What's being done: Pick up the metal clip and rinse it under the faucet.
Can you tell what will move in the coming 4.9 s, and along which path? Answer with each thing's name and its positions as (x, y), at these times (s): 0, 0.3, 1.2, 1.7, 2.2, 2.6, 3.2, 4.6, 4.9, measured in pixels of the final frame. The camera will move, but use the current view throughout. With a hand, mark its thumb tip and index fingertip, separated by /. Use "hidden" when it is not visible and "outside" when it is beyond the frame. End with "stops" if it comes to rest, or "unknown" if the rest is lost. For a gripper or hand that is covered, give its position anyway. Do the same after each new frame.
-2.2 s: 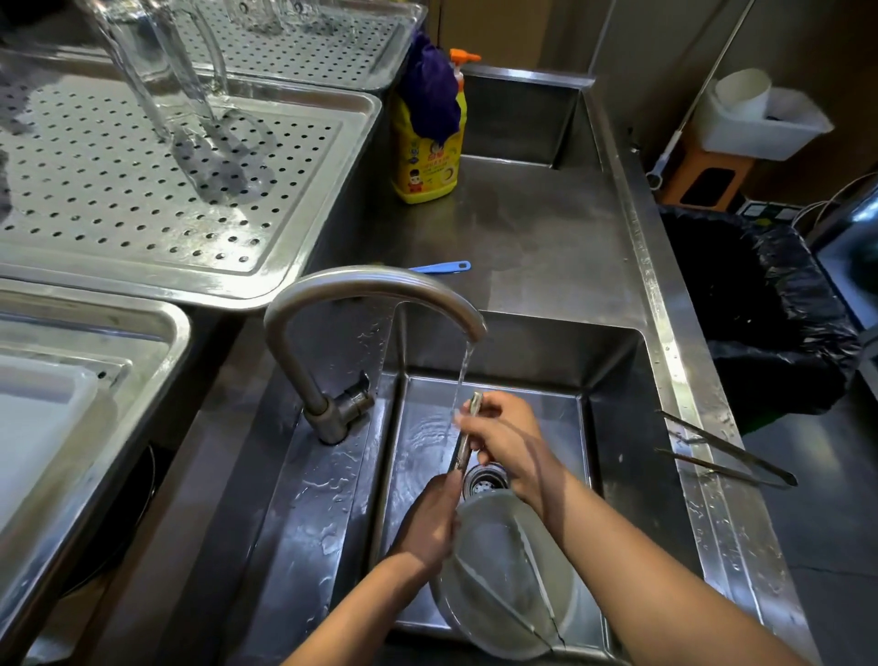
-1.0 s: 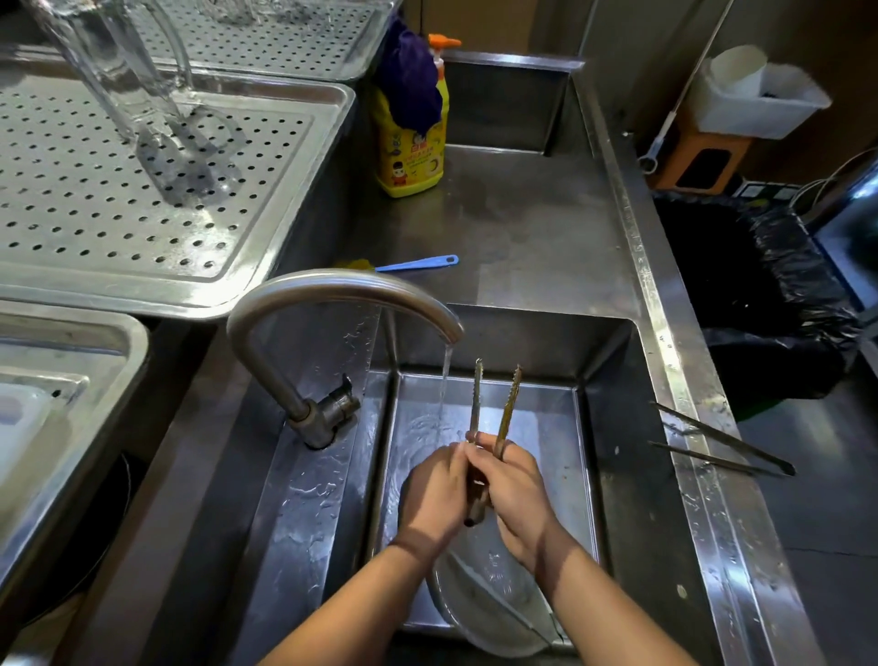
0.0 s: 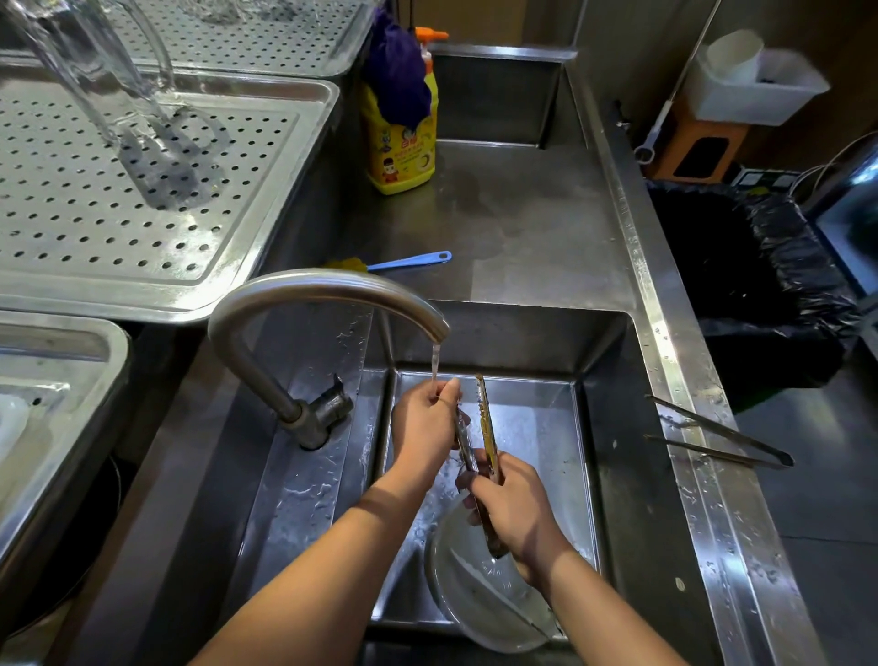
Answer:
metal tongs: (481, 467) (482, 470) (476, 470) (476, 473) (459, 461) (484, 457) (496, 455) (484, 441) (489, 447)
left hand: (453, 386)/(460, 397) (453, 403)/(455, 395) (441, 403)/(457, 403) (441, 401)/(454, 403) (439, 391)/(452, 409) (466, 397)/(479, 388) (492, 395)/(502, 392) (467, 384)/(471, 382) (462, 381)/(475, 392)
right hand: (464, 477)/(461, 474) (466, 484)/(465, 484) (462, 486)/(477, 495) (461, 489)/(462, 494) (447, 464)/(440, 475) (467, 456)/(460, 450) (479, 457)/(474, 453) (457, 455)/(473, 420) (454, 462)/(482, 419)

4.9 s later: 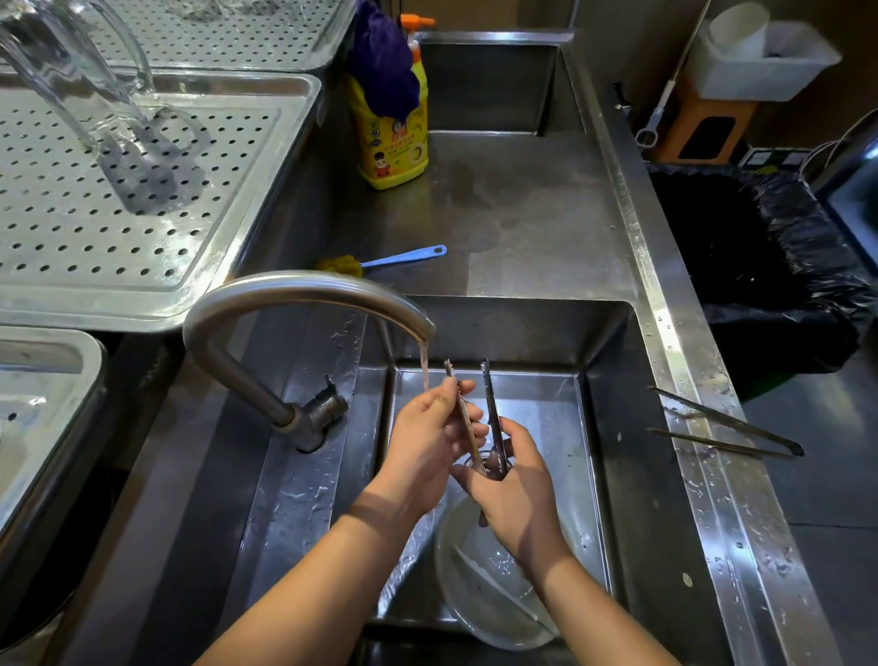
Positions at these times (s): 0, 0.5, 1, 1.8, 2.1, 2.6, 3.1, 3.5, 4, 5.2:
metal tongs: (484, 446) (471, 454) (473, 444) (476, 442) (479, 440) (471, 441) (460, 457) (466, 456) (456, 468) (407, 507)
left hand: (455, 380)/(470, 390) (444, 396)/(454, 403) (441, 361)/(452, 389) (448, 376)/(462, 381) (447, 367)/(462, 372) (436, 362)/(457, 379) (429, 386)/(444, 399) (434, 392)/(449, 394) (435, 389)/(450, 408) (425, 455)/(434, 459)
right hand: (448, 463)/(477, 418) (447, 481)/(457, 450) (456, 470)/(458, 440) (463, 468)/(463, 432) (463, 464)/(464, 426) (460, 471)/(455, 448) (451, 490)/(456, 461) (456, 489)/(461, 478) (442, 509)/(450, 471) (442, 444)/(441, 453)

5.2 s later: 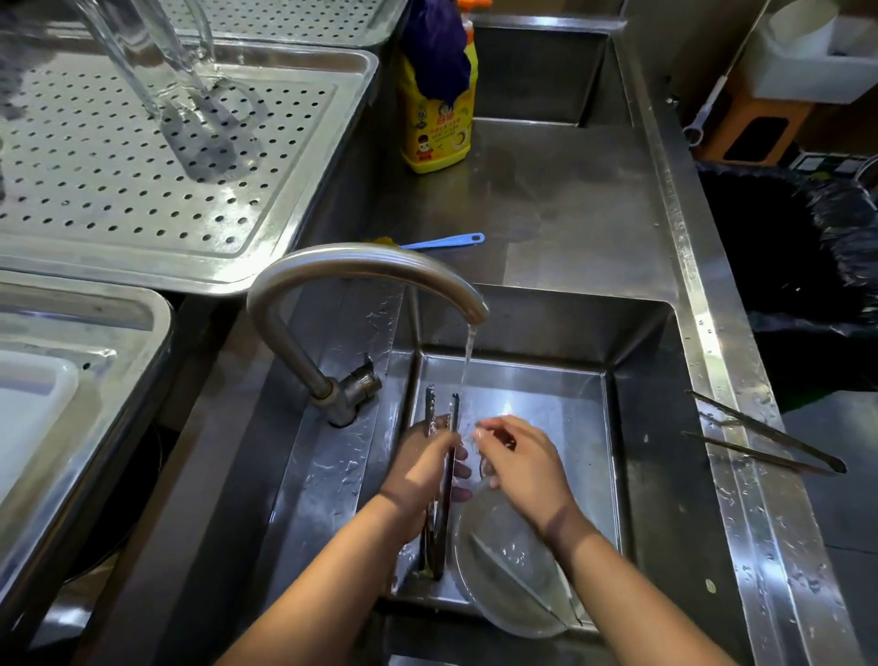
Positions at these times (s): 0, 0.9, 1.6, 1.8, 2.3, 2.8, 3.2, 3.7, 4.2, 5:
metal tongs: (438, 488) (460, 395) (453, 397) (465, 388) (460, 385) (467, 373) (458, 401) (445, 369) (530, 523) (528, 547)
left hand: (458, 438)/(468, 443) (472, 372)/(492, 381) (464, 371)/(480, 391) (456, 363)/(480, 382) (482, 353)/(490, 379) (476, 346)/(480, 359) (459, 354)/(479, 363) (380, 484)/(388, 438) (366, 483)/(375, 433) (369, 476)/(376, 433)
right hand: (476, 430)/(473, 439) (475, 360)/(472, 355) (439, 335)/(442, 347) (470, 325)/(469, 349) (470, 415)/(460, 401) (478, 442)/(477, 390) (445, 355)/(436, 374) (454, 338)/(430, 349) (507, 520)/(520, 509) (525, 564)/(525, 554)

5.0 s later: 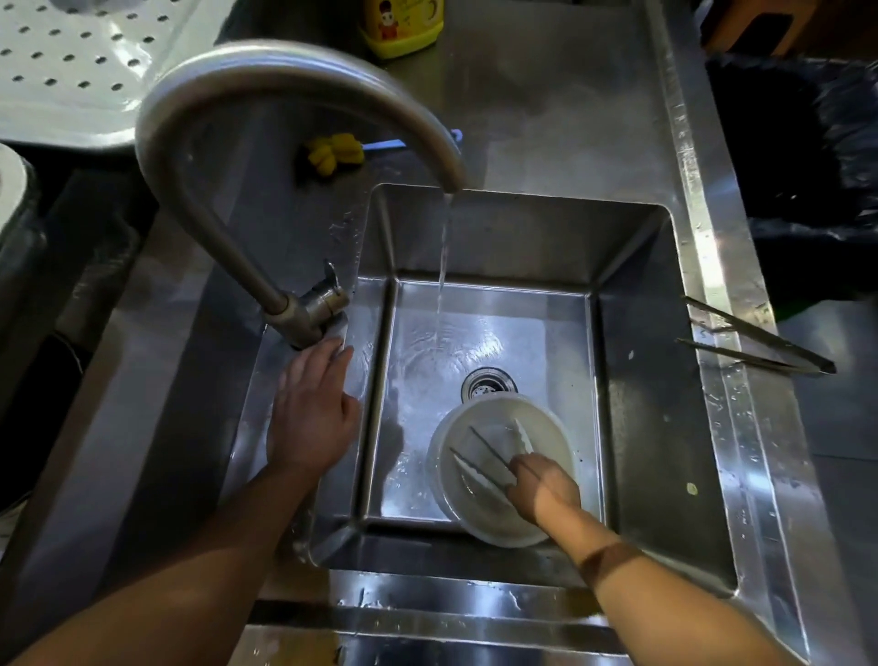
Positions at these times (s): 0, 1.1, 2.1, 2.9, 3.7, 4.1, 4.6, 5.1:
metal tongs: (757, 345) (740, 340) (502, 402) (469, 373) (459, 349) (482, 338) stops
left hand: (340, 401)/(345, 356) (345, 400)/(341, 355) (477, 413)/(503, 425) (452, 361)/(480, 398) (435, 323)/(481, 356) (461, 334)/(468, 352) (460, 277)/(464, 264) (459, 266)/(471, 278)
right hand: (507, 480)/(507, 472) (722, 368)/(750, 331) (487, 366)/(498, 403) (477, 304)/(462, 322) (475, 334)/(489, 322) (463, 338)/(456, 347) (477, 354)/(474, 361) (475, 353)/(480, 361)

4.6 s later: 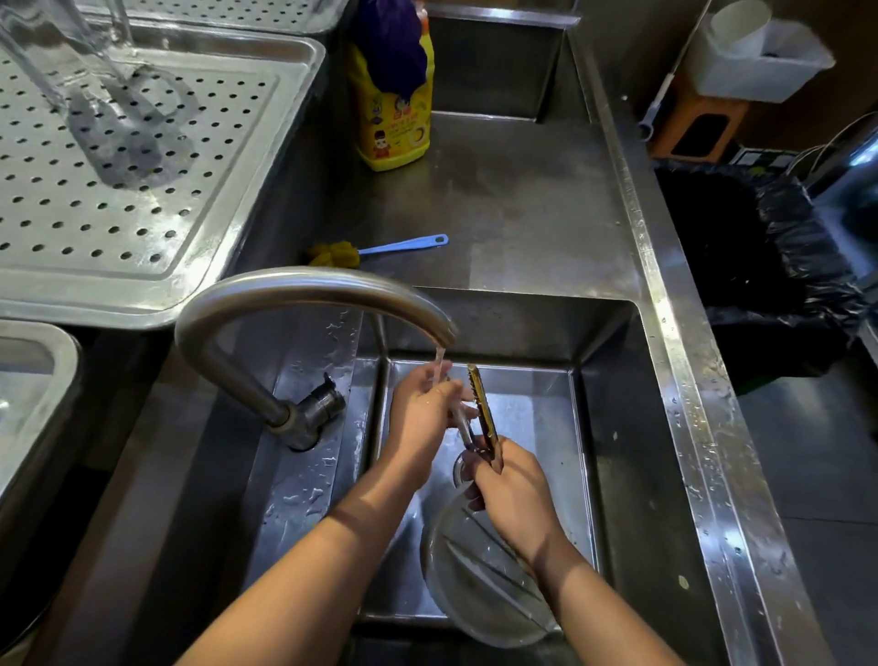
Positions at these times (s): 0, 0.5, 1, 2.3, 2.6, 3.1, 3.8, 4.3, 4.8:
metal tongs: (481, 446) (479, 445) (474, 447) (483, 458) (477, 453) (469, 458) (458, 463) stops
left hand: (452, 382)/(455, 369) (451, 373)/(462, 384) (448, 367)/(461, 371) (457, 390)/(444, 409) (454, 378)/(451, 414) (440, 380)/(447, 409) (427, 374)/(443, 404) (432, 391)/(449, 405) (435, 392)/(447, 401)
right hand: (470, 456)/(467, 464) (468, 456)/(473, 465) (456, 454)/(456, 458) (473, 470)/(471, 467) (465, 465)/(460, 463) (466, 479)/(463, 479) (447, 485)/(448, 478) (427, 501)/(439, 461) (453, 435)/(442, 478)

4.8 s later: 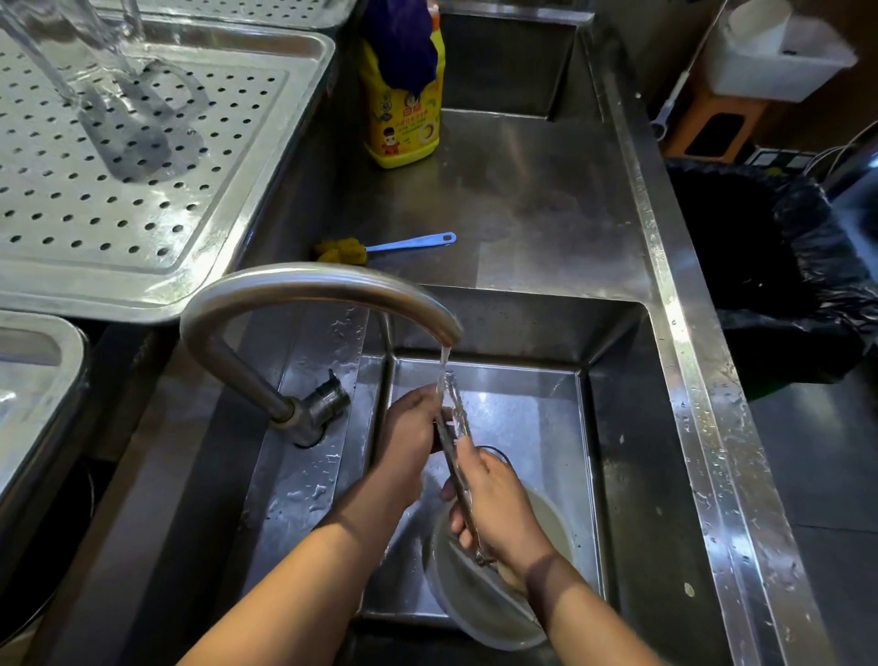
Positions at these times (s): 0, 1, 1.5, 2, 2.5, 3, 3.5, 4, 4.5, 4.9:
metal tongs: (461, 470) (467, 457) (460, 463) (453, 467) (446, 468) (432, 451) (435, 430) (434, 420) (417, 418) (446, 391)
left hand: (440, 391)/(452, 401) (451, 397)/(460, 390) (446, 394)/(454, 390) (440, 392)/(451, 388) (451, 400)/(445, 396) (443, 385)/(468, 411) (454, 405)/(466, 405) (456, 403)/(455, 374) (447, 430)/(461, 443) (457, 393)/(467, 419)
right hand: (457, 436)/(445, 478) (446, 490)/(457, 452) (440, 501)/(455, 452) (430, 504)/(449, 461) (424, 502)/(442, 457) (428, 443)/(426, 435) (447, 342)/(433, 362) (404, 353)/(422, 347) (424, 349)/(427, 349) (440, 380)/(442, 354)

